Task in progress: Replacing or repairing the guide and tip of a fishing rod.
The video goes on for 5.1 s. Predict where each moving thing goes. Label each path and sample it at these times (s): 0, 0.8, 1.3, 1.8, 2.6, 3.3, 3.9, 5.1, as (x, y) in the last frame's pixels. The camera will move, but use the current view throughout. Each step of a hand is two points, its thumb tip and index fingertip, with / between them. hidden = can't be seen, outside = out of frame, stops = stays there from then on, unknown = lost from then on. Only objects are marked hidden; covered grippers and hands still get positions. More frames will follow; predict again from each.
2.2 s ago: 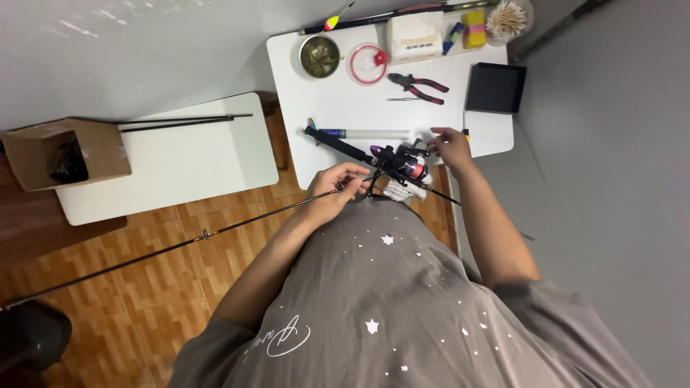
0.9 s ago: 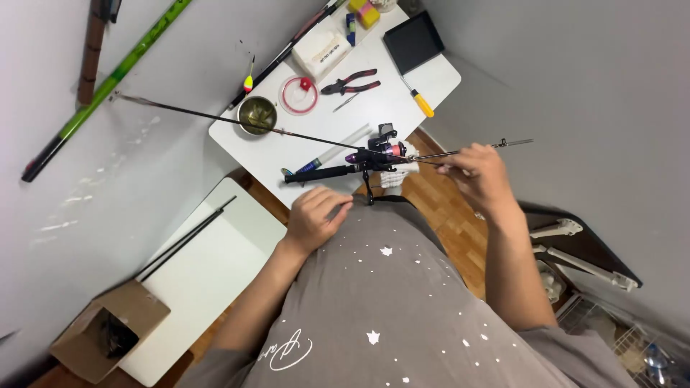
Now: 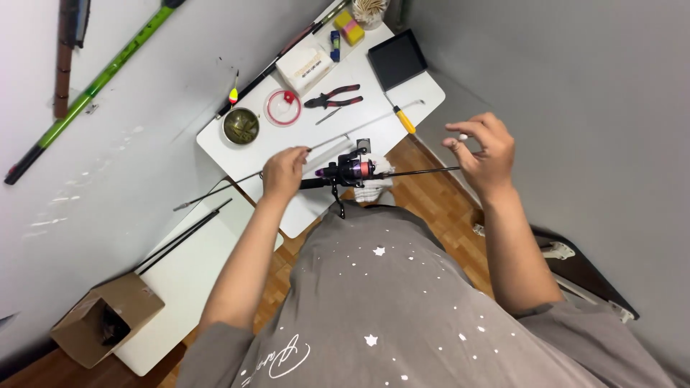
thin fishing rod tip section: (300, 155) (298, 131) (307, 128) (316, 133) stops
fishing rod handle section with spinning reel: (350, 172) (350, 172) (350, 172) (345, 120) (352, 154) (366, 171) stops
small white stick: (463, 137) (474, 158) (432, 135) (355, 109) hidden hidden hidden hidden
left hand: (304, 154)/(307, 150) (319, 122)/(321, 121) (318, 128)/(321, 122) (313, 171)/(309, 157) (333, 186)/(329, 177) (333, 190)/(333, 191) (331, 191)/(331, 194) (331, 187)/(335, 188)
right hand: (439, 139)/(450, 126) (457, 162)/(466, 145) (425, 137)/(422, 131) (360, 111)/(357, 109) (417, 183)/(411, 184) (376, 196)/(357, 200) (371, 194)/(357, 197) (348, 222)/(343, 196)

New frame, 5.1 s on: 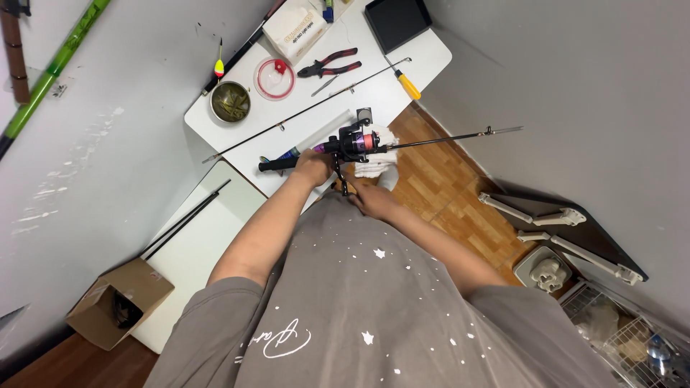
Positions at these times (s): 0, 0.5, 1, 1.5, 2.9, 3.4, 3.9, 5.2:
metal vise handle: (360, 182) (383, 179) (371, 179) (358, 181) (379, 177) (378, 178) (377, 177) (355, 177)
left hand: (331, 164)/(336, 165) (328, 162)/(336, 162) (324, 166)/(327, 168) (323, 165)/(325, 168) (321, 164)/(322, 166) (322, 166)/(322, 169) (323, 164)/(324, 165) (323, 162)/(329, 162)
right hand: (351, 199)/(344, 173) (374, 186)/(378, 176) (368, 203)/(369, 168) (358, 192)/(356, 181) (379, 177)/(374, 176) (378, 172)/(375, 177) (375, 195)/(377, 171) (362, 198)/(355, 169)

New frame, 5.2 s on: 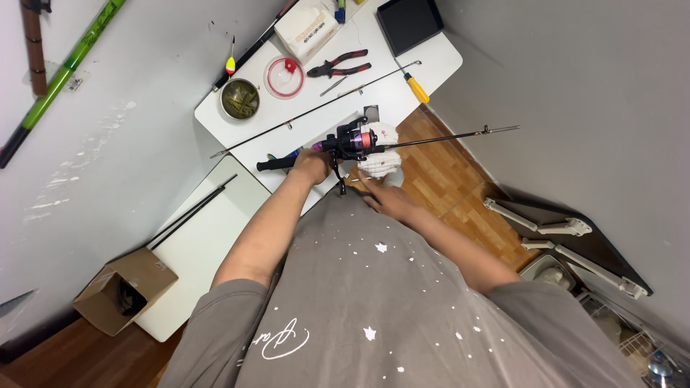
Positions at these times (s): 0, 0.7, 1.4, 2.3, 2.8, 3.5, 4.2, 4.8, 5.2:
fishing rod handle section with spinning reel: (351, 141) (350, 142) (349, 143) (347, 143) (349, 145) (347, 139) (315, 144) (302, 151) (300, 151)
metal vise handle: (359, 180) (392, 177) (373, 182) (380, 183) (385, 194) hidden hidden (389, 186) (390, 178)
left hand: (328, 163)/(334, 163) (327, 163)/(332, 163) (326, 163)/(332, 163) (323, 165)/(322, 168) (328, 160)/(326, 161) (324, 161)/(331, 160) (297, 168)/(294, 170) (285, 169)/(282, 170) (277, 175)/(277, 176)
right hand: (366, 201)/(360, 172) (387, 194)/(400, 161) (368, 196)/(372, 183) (377, 194)/(378, 187) (392, 202)/(383, 190) (365, 180)/(367, 153) (371, 181)/(371, 155) (392, 182)/(384, 180) (392, 171)/(381, 178)

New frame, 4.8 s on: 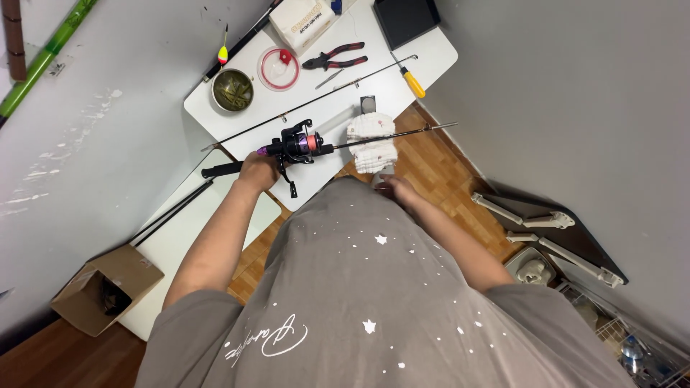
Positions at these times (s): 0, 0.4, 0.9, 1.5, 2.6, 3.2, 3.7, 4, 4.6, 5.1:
metal vise handle: (384, 181) (385, 173) (367, 180) (378, 174) (356, 174) (389, 168) (369, 179) (360, 184) (358, 183) (364, 172)
right hand: (387, 177)/(379, 175) (388, 166)/(377, 173) (363, 181)/(364, 176) (375, 169)/(380, 178) (359, 170)/(356, 178) (396, 164)/(396, 175) (363, 183)/(371, 179) (360, 182)/(365, 184) (359, 180)/(365, 180) (365, 167)/(364, 177)

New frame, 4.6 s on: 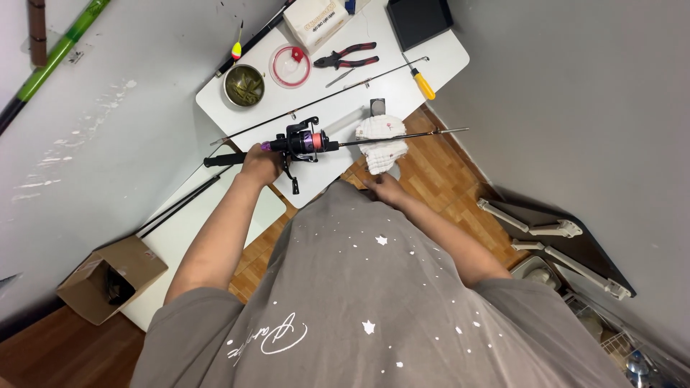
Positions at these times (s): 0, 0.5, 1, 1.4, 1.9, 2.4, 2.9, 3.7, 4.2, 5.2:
metal vise handle: (363, 183) (370, 173) (391, 169) (370, 181) (359, 171) (377, 174) (394, 167) (382, 175) (393, 168) (365, 173)
right hand: (364, 180)/(370, 181) (371, 168)/(370, 177) (399, 166)/(403, 169) (364, 191)/(361, 175) (364, 173)/(364, 175) (376, 170)/(376, 179) (397, 165)/(402, 169) (386, 167)/(388, 181) (396, 165)/(398, 167) (364, 169)/(360, 169)

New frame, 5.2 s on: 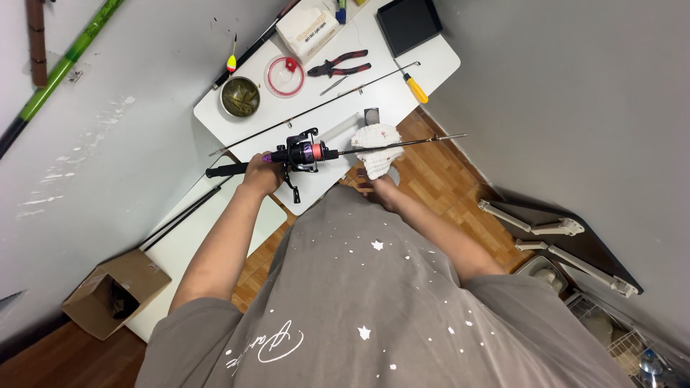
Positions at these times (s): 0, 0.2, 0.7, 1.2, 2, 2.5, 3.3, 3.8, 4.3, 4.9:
metal vise handle: (364, 179) (354, 179) (366, 176) (399, 161) (359, 179) (378, 180) (391, 174) (372, 187) (366, 172) (392, 170)
right hand: (363, 175)/(359, 175) (361, 171)/(351, 175) (368, 176)/(362, 177) (409, 155)/(405, 165) (373, 178)/(363, 180) (373, 179)/(374, 185) (395, 166)/(402, 175) (372, 181)/(373, 176) (368, 167)/(363, 180) (395, 169)/(398, 174)

